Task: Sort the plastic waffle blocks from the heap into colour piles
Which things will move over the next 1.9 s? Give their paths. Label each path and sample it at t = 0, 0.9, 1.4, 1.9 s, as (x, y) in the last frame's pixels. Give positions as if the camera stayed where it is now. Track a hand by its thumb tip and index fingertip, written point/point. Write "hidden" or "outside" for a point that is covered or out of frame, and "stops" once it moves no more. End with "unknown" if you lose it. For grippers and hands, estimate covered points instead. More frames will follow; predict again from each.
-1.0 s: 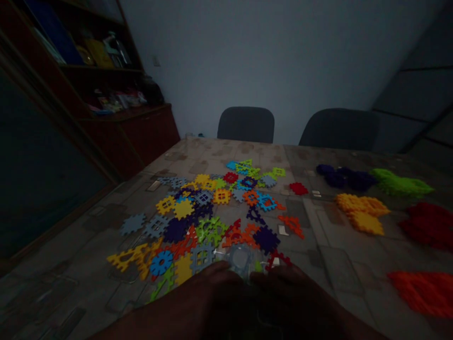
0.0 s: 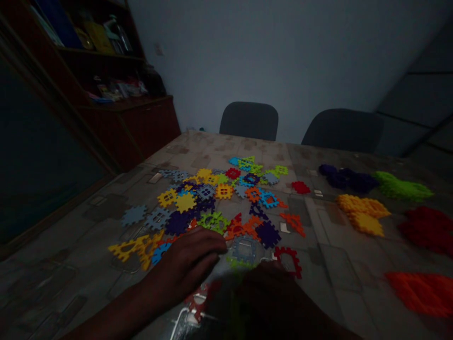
small lime green waffle block: (241, 264) (241, 262) (251, 251) (240, 296)
left hand: (217, 254)/(230, 253) (244, 335)/(237, 295) (204, 244)/(213, 241) (210, 250)/(222, 249)
right hand: (243, 314)/(239, 298) (257, 272)/(255, 275) (269, 254)/(253, 243) (238, 305)/(227, 287)

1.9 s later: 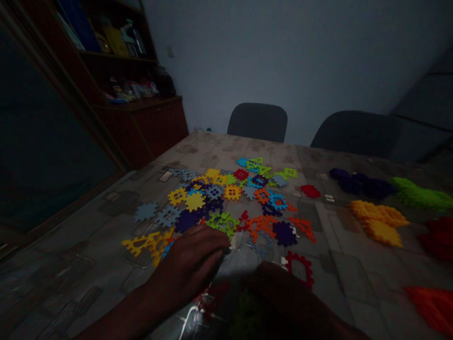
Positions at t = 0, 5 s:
right hand: (246, 307)/(235, 289) (398, 176)/(398, 175)

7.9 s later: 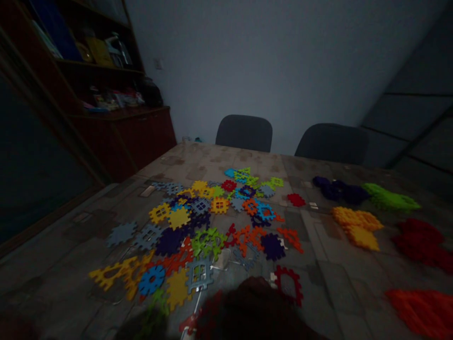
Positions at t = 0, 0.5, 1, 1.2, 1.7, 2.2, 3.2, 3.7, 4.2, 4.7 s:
lime green triangular waffle block: (215, 242) (215, 242) (207, 237) (215, 248) (241, 284) (248, 292) (256, 325) (254, 332) (262, 325) (258, 331)
lime green triangular waffle block: (202, 239) (202, 239) (202, 239) (202, 239) (206, 236) (204, 234) (255, 308) (250, 311) (263, 284) (258, 311)
right hand: (224, 334)/(224, 321) (225, 334)/(226, 324) (213, 261)/(208, 248) (228, 257)/(220, 256) (273, 281)/(252, 276) (260, 305)/(241, 287) (276, 300)/(271, 314) (267, 305)/(262, 313) (278, 292)/(268, 296) (275, 316)/(265, 324)

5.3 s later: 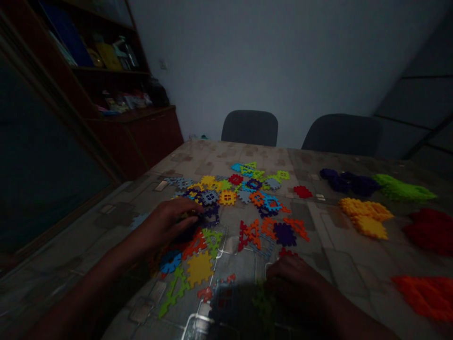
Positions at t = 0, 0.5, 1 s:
lime green triangular waffle block: (263, 302) (262, 306) (263, 292)
lime green triangular waffle block: (261, 294) (260, 297) (264, 281)
left hand: (199, 217)/(204, 215) (207, 238)/(219, 238) (209, 233)/(213, 238)
right hand: (270, 281)/(270, 287) (267, 304)/(257, 303) (281, 298)/(259, 271)

